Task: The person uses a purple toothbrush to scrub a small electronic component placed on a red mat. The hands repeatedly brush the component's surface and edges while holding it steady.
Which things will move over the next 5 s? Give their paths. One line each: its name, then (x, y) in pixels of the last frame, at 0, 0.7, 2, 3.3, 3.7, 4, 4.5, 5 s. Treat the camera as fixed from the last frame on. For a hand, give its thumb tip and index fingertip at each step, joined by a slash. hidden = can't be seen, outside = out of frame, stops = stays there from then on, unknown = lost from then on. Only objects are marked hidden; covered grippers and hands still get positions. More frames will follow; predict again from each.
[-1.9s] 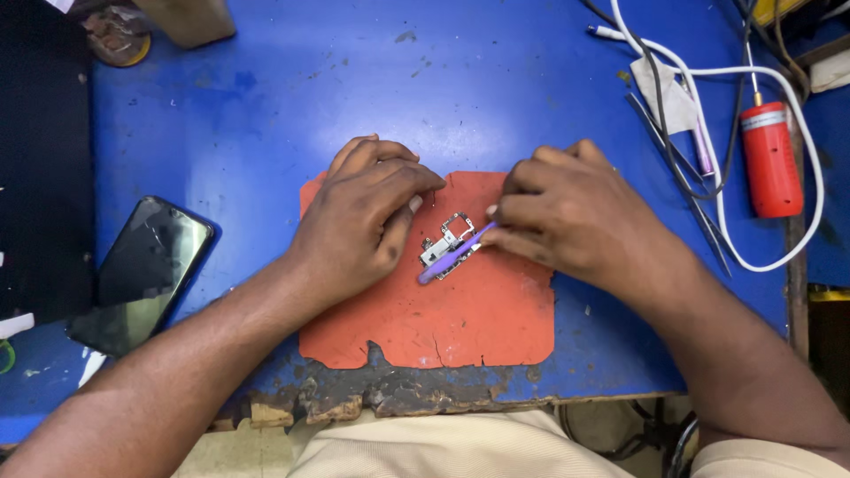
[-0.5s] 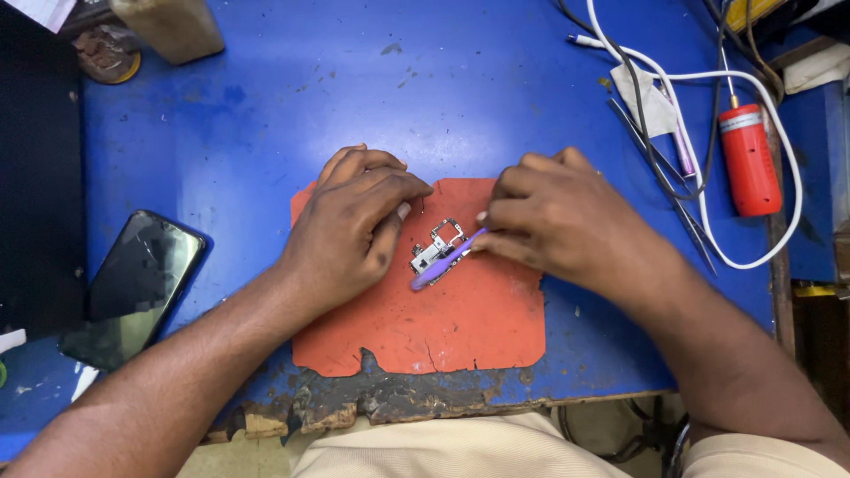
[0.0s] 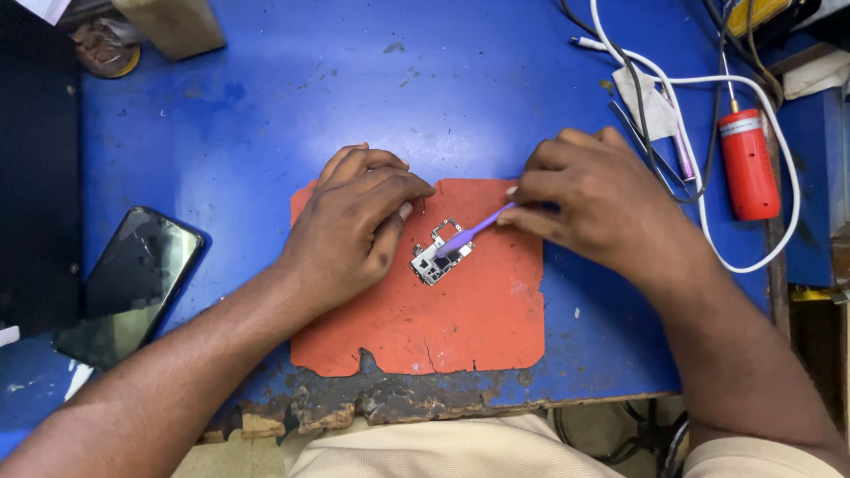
purple toothbrush: (509, 207) (506, 212) (518, 212) (510, 205) (513, 198) (508, 206) (475, 235) (509, 204)
right hand: (504, 230)/(515, 209) (504, 236)/(510, 215) (515, 230)/(525, 207) (501, 227)/(515, 206) (498, 228)/(510, 206) (499, 234)/(510, 211) (489, 245)/(503, 224) (501, 231)/(515, 211)

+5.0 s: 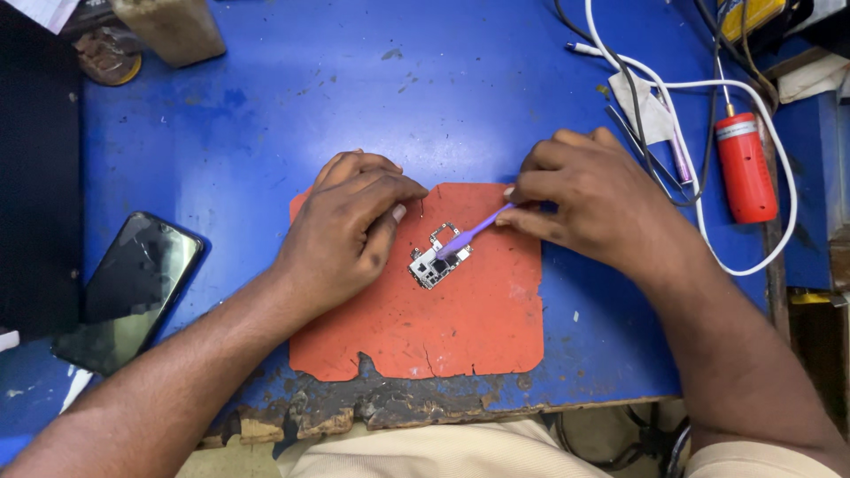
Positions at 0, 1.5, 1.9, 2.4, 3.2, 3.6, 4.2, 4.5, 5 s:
purple toothbrush: (507, 207) (490, 239) (501, 223) (472, 240) (498, 206) (478, 224) (482, 229) (482, 225) (488, 233)
left hand: (390, 211)/(416, 195) (393, 217)/(425, 196) (390, 216)/(422, 195) (394, 214)/(419, 198) (391, 202)/(416, 167) stops
right hand: (499, 234)/(513, 214) (508, 252)/(521, 231) (503, 237)/(511, 217) (490, 249)/(503, 232) (493, 223)/(506, 209) (486, 239)/(494, 221) (487, 244)/(493, 228) (487, 241)/(496, 225) (498, 251)/(504, 233)

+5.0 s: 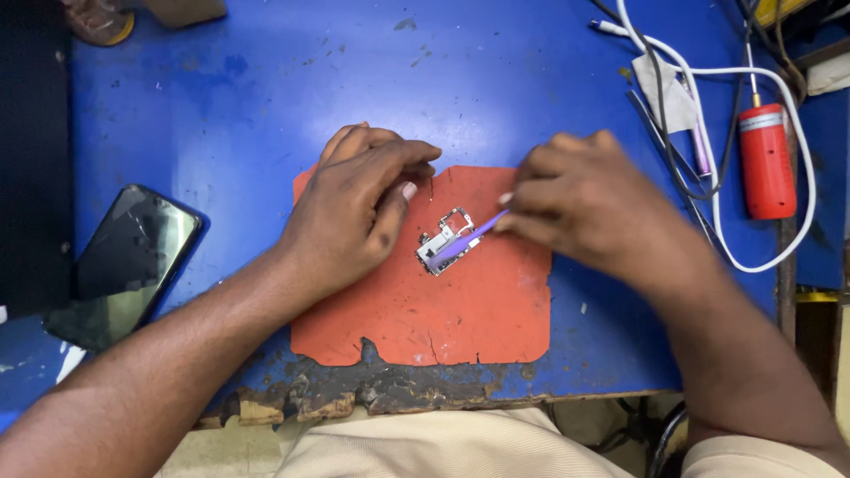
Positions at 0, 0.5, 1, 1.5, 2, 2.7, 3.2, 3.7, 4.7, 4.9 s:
purple toothbrush: (499, 218) (497, 222) (518, 209) (489, 219) (524, 192) (520, 192) (493, 215) (497, 211) (414, 181) (381, 165)
left hand: (403, 187)/(429, 151) (405, 185)/(431, 152) (405, 185)/(433, 155) (405, 187)/(431, 155) (402, 189)/(430, 157) (405, 190)/(432, 162) (407, 185)/(433, 158) (406, 186)/(434, 160) (396, 194)/(412, 170) (365, 172)/(355, 155)
right hand: (509, 237)/(516, 218) (519, 236)/(528, 220) (512, 223)/(518, 201) (509, 229)/(523, 215) (516, 211)/(526, 192) (507, 212)/(515, 190) (508, 229)/(517, 213) (500, 229)/(509, 212) (513, 164)/(525, 137) (484, 246)/(468, 172)

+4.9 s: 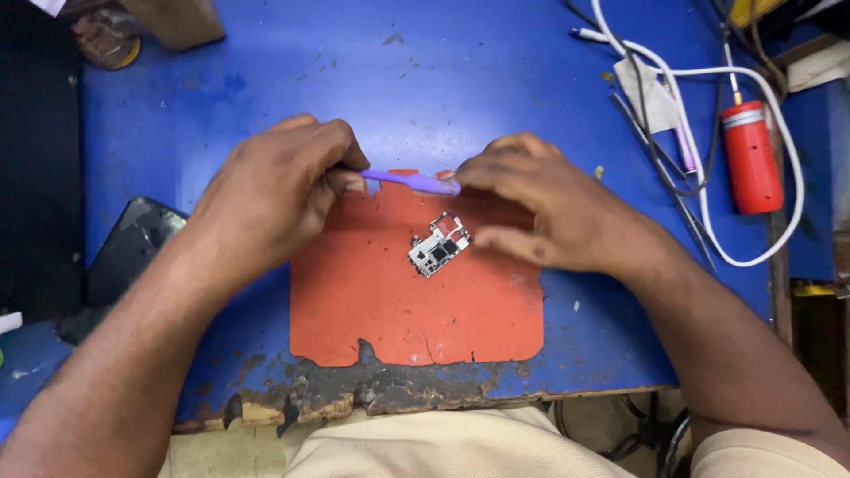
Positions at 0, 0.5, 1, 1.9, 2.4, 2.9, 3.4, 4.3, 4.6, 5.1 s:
purple toothbrush: (372, 174) (325, 150) (375, 198) (378, 204) (386, 208) (394, 213) (392, 216) (388, 214) (382, 196) (389, 202)
small phone circuit board: (438, 246) (441, 243) (451, 218) (455, 220) (455, 223) (456, 222) (456, 222) (448, 220) stops
left hand: (357, 181)/(347, 165) (327, 153)/(318, 148) (368, 204)/(382, 200) (376, 205)/(394, 206) (382, 213)/(400, 207) (391, 225)/(395, 223) (380, 224)/(407, 212) (387, 210)/(405, 204) (380, 211)/(398, 203) (388, 196)/(404, 195)
right hand: (475, 249)/(455, 178) (463, 262)/(437, 179) (494, 225)/(453, 165) (506, 221)/(440, 180) (505, 225)/(435, 183) (508, 222)/(439, 181) (506, 226)/(440, 185) (500, 219)/(439, 181) stops

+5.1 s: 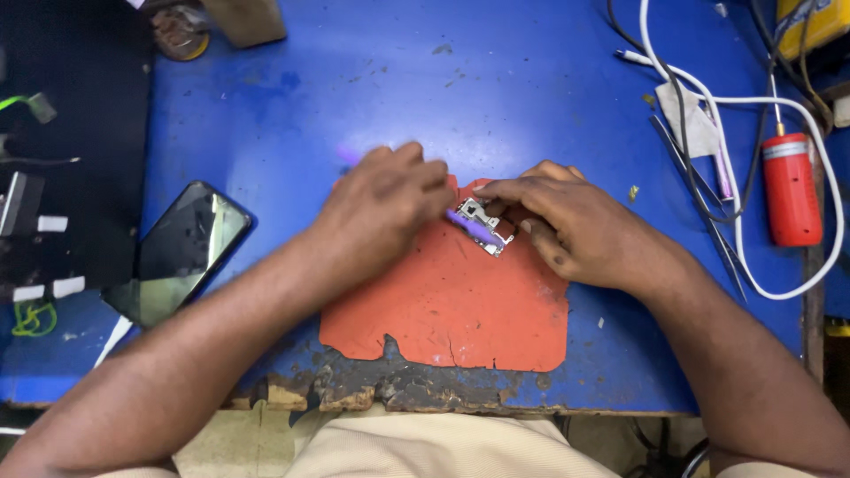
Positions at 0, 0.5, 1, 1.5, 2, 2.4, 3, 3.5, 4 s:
purple toothbrush: (428, 203) (429, 202) (423, 200) (411, 194) (410, 191) (428, 216) (424, 212) (410, 197) (404, 185)
left hand: (428, 197)/(443, 198) (424, 198)/(436, 199) (418, 211)/(430, 207) (417, 214)/(425, 212) (419, 207)/(427, 210) (428, 219)/(441, 217) (424, 217)/(435, 213) (413, 203)/(422, 204) (412, 200)/(411, 202)

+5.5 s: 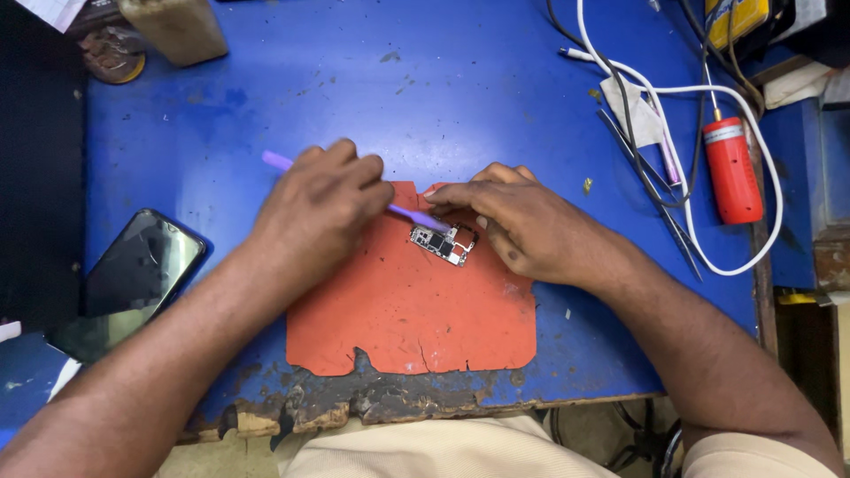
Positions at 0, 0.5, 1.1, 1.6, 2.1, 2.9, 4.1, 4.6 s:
purple toothbrush: (364, 197) (405, 215) (393, 202) (378, 207) (375, 213) (375, 216) (377, 215) (382, 217)
left hand: (376, 216)/(380, 214) (406, 223)/(418, 216) (395, 217)/(409, 207) (381, 213)/(390, 208) (378, 223)/(388, 216) (379, 229)/(391, 222) (389, 227)/(408, 212) (388, 225)/(396, 213)

